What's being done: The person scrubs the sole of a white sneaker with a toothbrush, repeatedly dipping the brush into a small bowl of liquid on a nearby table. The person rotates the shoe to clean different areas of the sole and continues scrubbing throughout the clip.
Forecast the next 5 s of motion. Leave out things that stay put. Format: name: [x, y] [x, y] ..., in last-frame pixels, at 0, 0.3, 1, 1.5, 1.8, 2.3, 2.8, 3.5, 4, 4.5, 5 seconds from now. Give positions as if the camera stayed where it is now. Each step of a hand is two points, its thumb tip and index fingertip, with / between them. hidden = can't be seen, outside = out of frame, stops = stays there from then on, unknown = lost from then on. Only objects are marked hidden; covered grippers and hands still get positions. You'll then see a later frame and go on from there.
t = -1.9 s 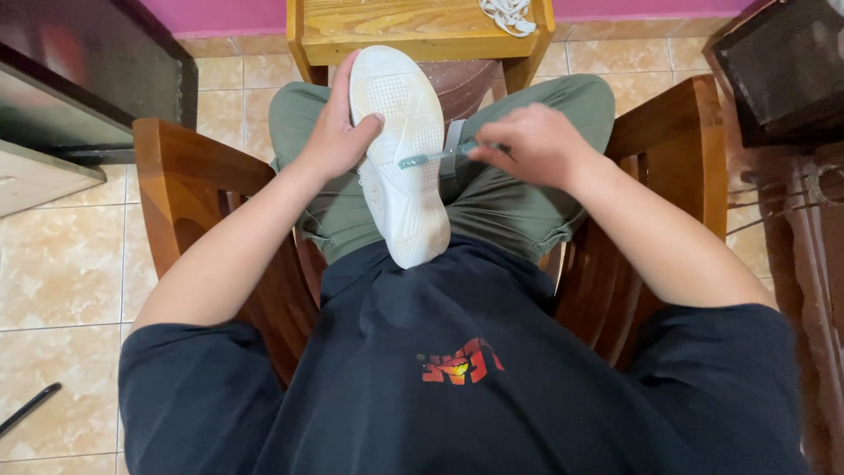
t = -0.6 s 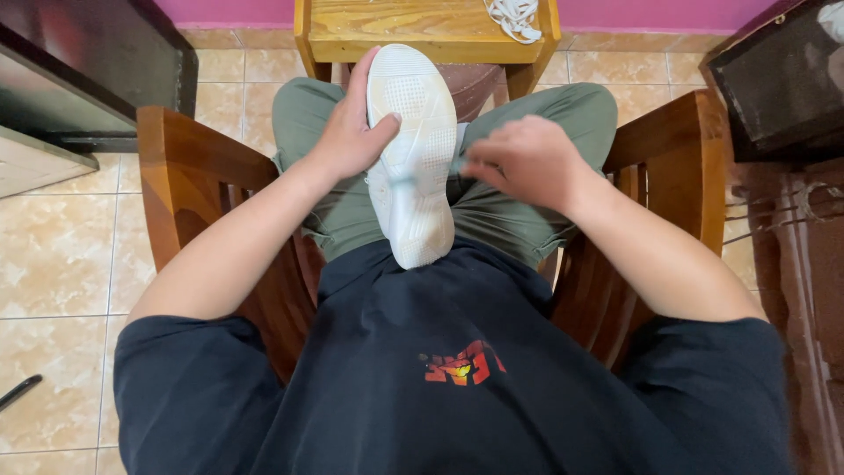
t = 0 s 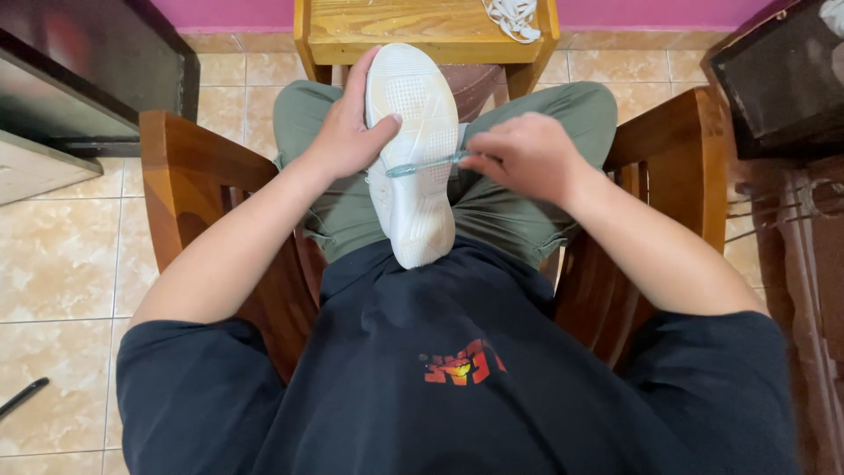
teal toothbrush: [442, 161] [446, 163] [454, 151] [448, 171] [454, 181] [434, 207] [445, 175] [440, 184] [441, 186] [426, 223] [450, 177]
right hand: [459, 172]/[472, 175] [465, 162]/[490, 168] [472, 154]/[480, 164] [459, 165]/[491, 171] [470, 182]/[485, 177] [452, 206]/[454, 207] [464, 176]/[481, 178] [458, 186]/[478, 185] [458, 182]/[487, 179] [446, 220]/[457, 214] [465, 179]/[476, 179]

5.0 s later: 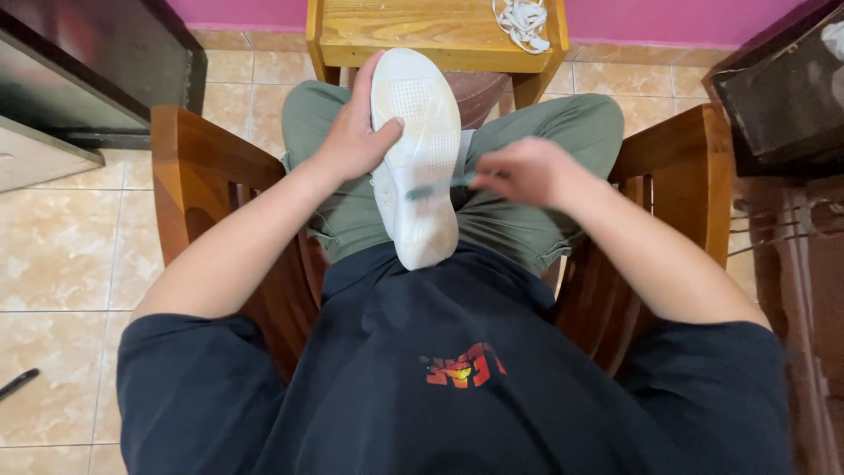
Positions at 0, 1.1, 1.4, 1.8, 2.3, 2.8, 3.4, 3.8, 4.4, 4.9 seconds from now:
teal toothbrush: [459, 182] [458, 187] [456, 183] [448, 197] [460, 175] [459, 177] [454, 186] [456, 182] [461, 174] [457, 191]
right hand: [474, 184]/[485, 185] [469, 189]/[488, 191] [464, 185]/[486, 186] [462, 202]/[479, 195] [473, 180]/[489, 175] [472, 178]/[494, 174] [467, 188]/[485, 185] [472, 186]/[492, 182] [478, 179]/[496, 177] [471, 195]/[484, 193]

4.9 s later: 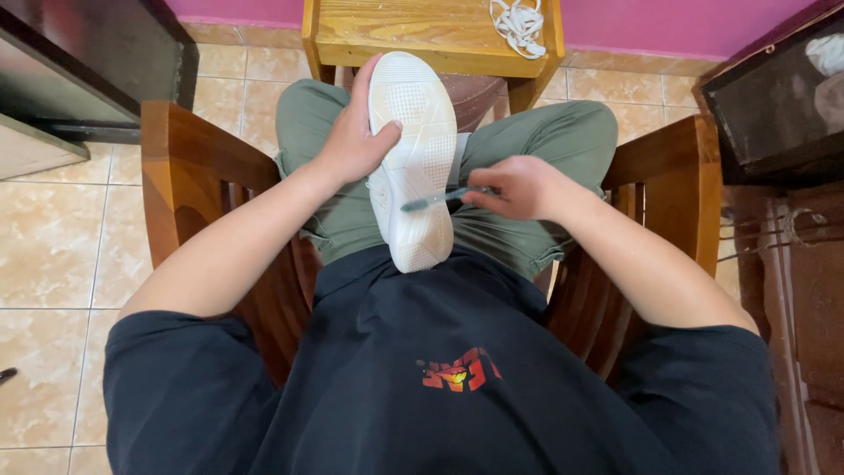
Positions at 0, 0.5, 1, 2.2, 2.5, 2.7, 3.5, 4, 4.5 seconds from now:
teal toothbrush: [452, 195] [452, 186] [453, 185] [453, 195] [454, 193] [458, 190] [463, 212] [455, 220] [451, 206]
left hand: [396, 123]/[382, 56] [397, 123]/[384, 55] [395, 122]/[378, 53] [396, 123]/[379, 53] [396, 124]/[381, 54] [399, 122]/[383, 54] [413, 115]/[379, 54] stops
right hand: [466, 199]/[480, 197] [464, 192]/[483, 192] [466, 189]/[486, 184] [466, 200]/[486, 199] [467, 197]/[481, 202] [473, 194]/[490, 197] [473, 215]/[483, 215] [468, 223]/[476, 224] [462, 210]/[472, 215]

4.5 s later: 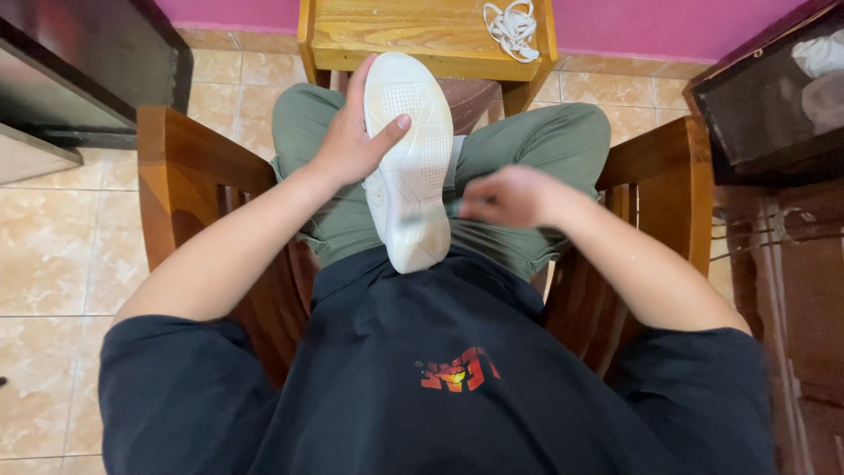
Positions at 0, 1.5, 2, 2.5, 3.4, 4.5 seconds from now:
teal toothbrush: [450, 208] [458, 186] [455, 201] [464, 181] [465, 137] [462, 161]
left hand: [409, 117]/[373, 57] [401, 111]/[374, 59] [403, 113]/[377, 57] [403, 112]/[374, 59] [398, 107]/[375, 55] [393, 103]/[379, 58]
right hand: [461, 212]/[470, 217] [474, 189]/[489, 184] [468, 205]/[482, 206] [479, 189]/[494, 194] [480, 146]/[510, 162] [485, 168]/[499, 178]

